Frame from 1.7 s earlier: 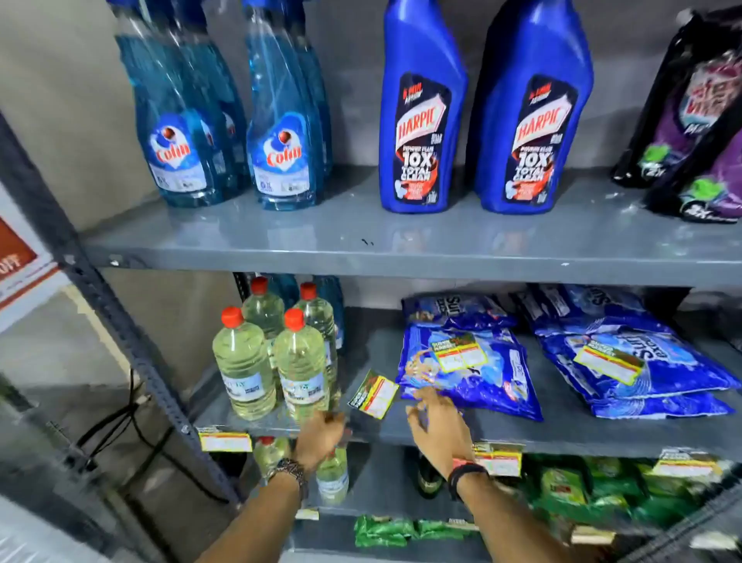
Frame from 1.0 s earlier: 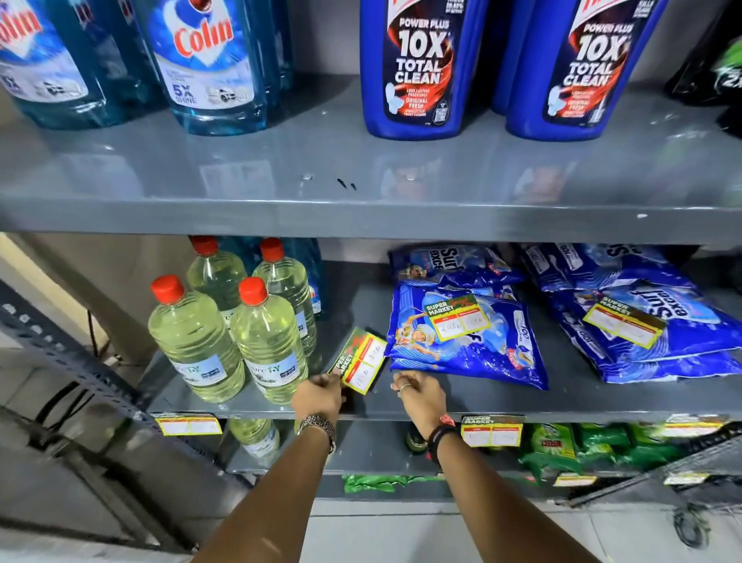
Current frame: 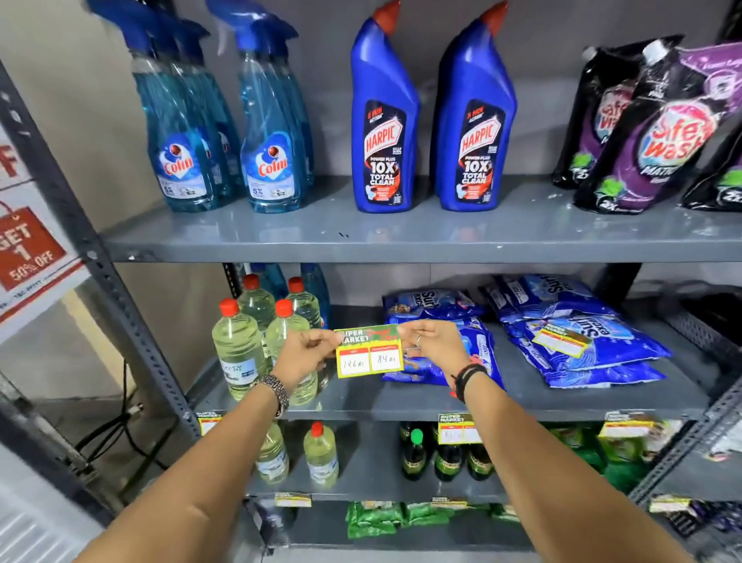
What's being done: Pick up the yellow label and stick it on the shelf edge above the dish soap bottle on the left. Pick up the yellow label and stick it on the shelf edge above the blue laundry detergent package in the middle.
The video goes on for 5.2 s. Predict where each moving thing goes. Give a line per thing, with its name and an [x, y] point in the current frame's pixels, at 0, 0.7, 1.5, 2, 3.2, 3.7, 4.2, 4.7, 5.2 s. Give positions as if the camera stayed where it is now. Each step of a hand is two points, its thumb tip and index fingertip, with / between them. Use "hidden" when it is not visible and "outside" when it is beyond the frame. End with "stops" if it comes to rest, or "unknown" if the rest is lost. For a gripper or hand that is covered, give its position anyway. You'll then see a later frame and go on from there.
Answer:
yellow supermarket price label: [369, 351] [261, 319] [204, 270] [199, 268] [192, 272] stops
left hand: [340, 337]/[344, 339] [226, 295]/[227, 294] [164, 249]/[160, 245] [163, 236]/[163, 228] [339, 323]/[361, 312] [400, 338]/[401, 335] [409, 329]/[406, 343] [410, 330]/[411, 331] [409, 311]/[407, 309]
right hand: [399, 332]/[400, 331] [294, 301]/[293, 301] [226, 252]/[222, 254] [183, 246]/[225, 224] [418, 342]/[393, 320] [488, 333]/[473, 321] [445, 323]/[448, 330] [453, 326]/[453, 327] [471, 321]/[470, 303]

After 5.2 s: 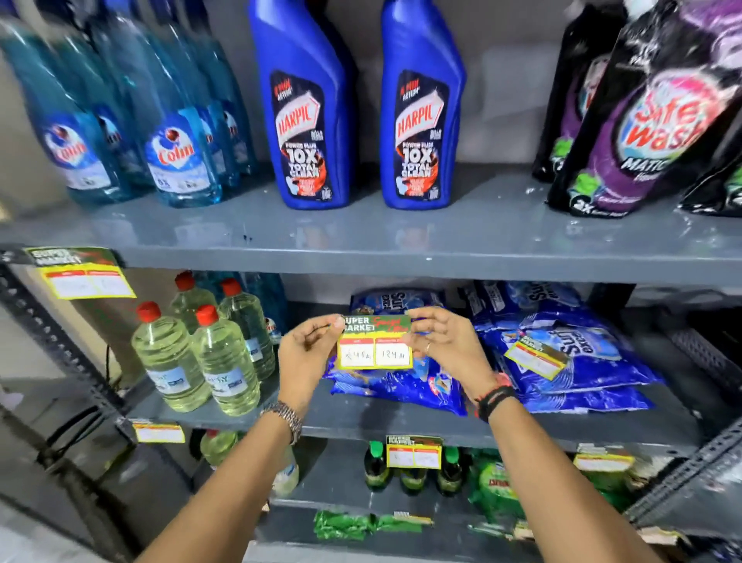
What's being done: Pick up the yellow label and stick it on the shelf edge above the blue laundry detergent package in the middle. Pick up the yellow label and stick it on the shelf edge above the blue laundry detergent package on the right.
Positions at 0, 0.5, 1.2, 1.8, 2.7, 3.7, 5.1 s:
yellow supermarket price label: [374, 342] [369, 287] [367, 280] [369, 279] [362, 280] stops
yellow supermarket price label: [536, 356] [536, 356] [536, 356] [536, 356] [536, 356] [534, 350] [698, 289]
left hand: [337, 325]/[338, 322] [329, 261]/[327, 257] [340, 244]/[333, 223] [333, 251]/[339, 231] [379, 334]/[392, 328] [497, 344]/[492, 339] [699, 268]/[685, 255]
right hand: [406, 341]/[407, 319] [399, 261]/[403, 263] [375, 252]/[398, 209] [400, 257]/[381, 235] [603, 379]/[586, 345] [566, 352]/[565, 357] outside

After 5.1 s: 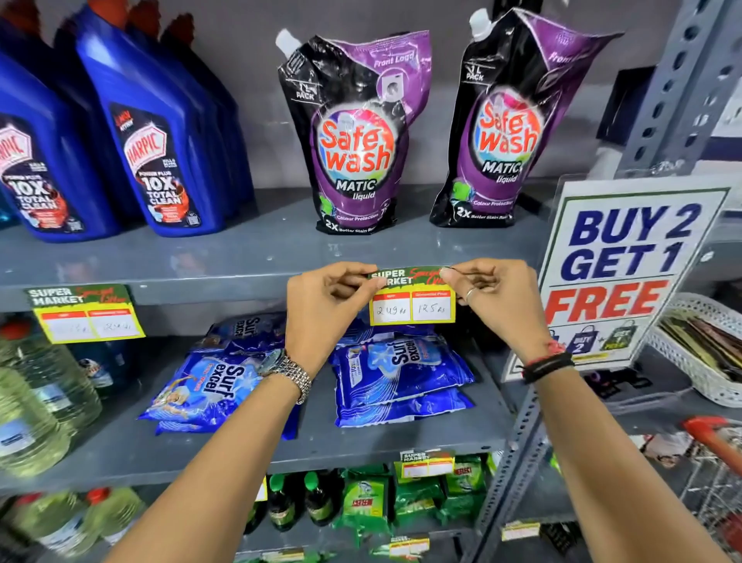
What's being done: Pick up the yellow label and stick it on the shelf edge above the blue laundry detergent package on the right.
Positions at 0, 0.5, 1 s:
left hand: [384, 277]/[378, 267] [390, 263]/[385, 244] [388, 266]/[390, 252]
right hand: [442, 271]/[445, 272] [422, 268]/[452, 247] [442, 266]/[432, 249]

